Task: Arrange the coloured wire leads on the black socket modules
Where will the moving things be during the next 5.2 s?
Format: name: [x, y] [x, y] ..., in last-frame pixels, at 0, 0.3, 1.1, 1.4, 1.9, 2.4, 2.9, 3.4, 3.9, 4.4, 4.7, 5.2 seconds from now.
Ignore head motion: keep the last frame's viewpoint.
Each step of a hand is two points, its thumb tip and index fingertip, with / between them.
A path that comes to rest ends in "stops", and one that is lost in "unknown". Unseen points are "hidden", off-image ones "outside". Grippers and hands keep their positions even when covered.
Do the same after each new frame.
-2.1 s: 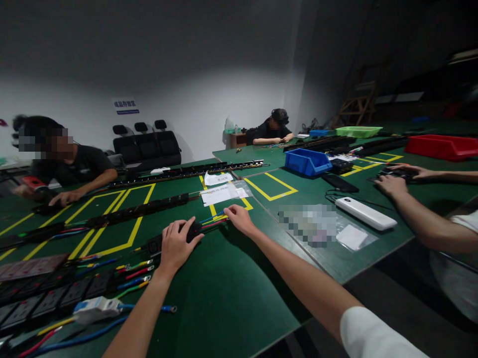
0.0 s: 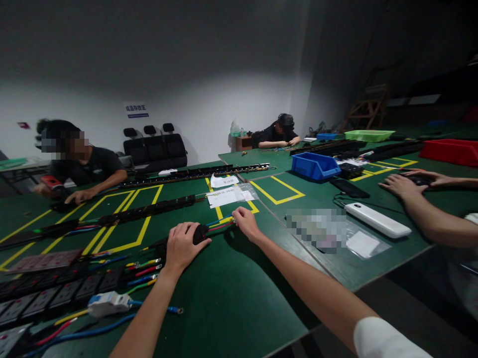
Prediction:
right hand: [234, 213]/[235, 218] [236, 212]/[238, 218] [231, 211]/[231, 219] [231, 212]/[231, 219] [229, 215]/[232, 220] [222, 224]/[224, 228] [209, 241]/[209, 240] [209, 249]/[199, 235] [219, 235]/[216, 213] [230, 225]/[228, 219] [232, 226]/[231, 225] [233, 224]/[233, 227]

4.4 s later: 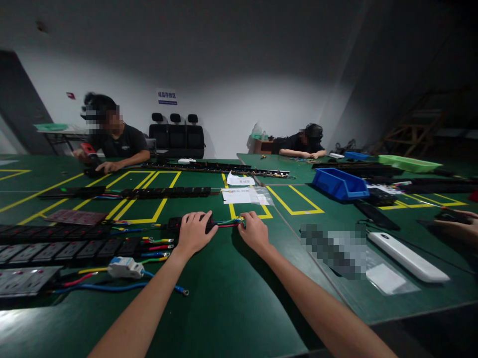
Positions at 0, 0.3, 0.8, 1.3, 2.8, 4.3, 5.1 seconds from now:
left hand: [216, 225]/[212, 212] [217, 225]/[212, 212] [217, 226]/[212, 212] [217, 227]/[212, 212] [212, 219]/[206, 204] [214, 221]/[208, 206] [218, 223]/[212, 208]
right hand: [242, 223]/[240, 217] [243, 224]/[242, 223] [245, 223]/[244, 225] [244, 221]/[242, 222] [243, 216]/[242, 204] [236, 221]/[239, 221] [239, 221]/[239, 223]

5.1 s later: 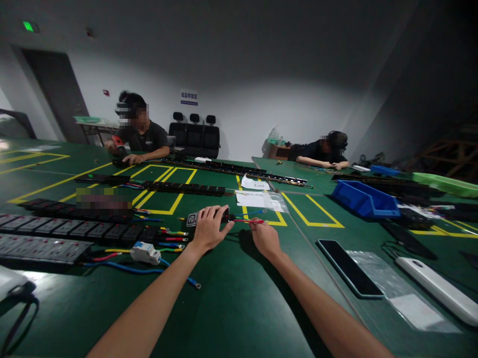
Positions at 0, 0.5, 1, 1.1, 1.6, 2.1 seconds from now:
right hand: [252, 223]/[251, 225] [254, 222]/[250, 222] [252, 221]/[252, 218] [256, 221]/[256, 213] [261, 217]/[256, 214] [263, 215]/[262, 218]

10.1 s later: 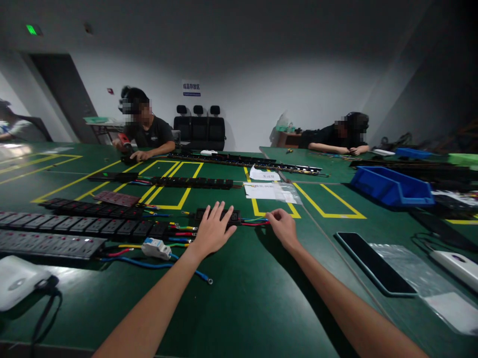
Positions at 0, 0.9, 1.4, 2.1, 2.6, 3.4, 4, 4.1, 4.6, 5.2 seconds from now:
left hand: [235, 226]/[233, 207] [236, 226]/[235, 207] [220, 210]/[212, 220] [221, 212]/[212, 221] [221, 212]/[212, 221] [227, 215]/[226, 208] [230, 215]/[227, 210] [229, 214]/[226, 209] [228, 210]/[225, 208] [238, 231]/[235, 208]

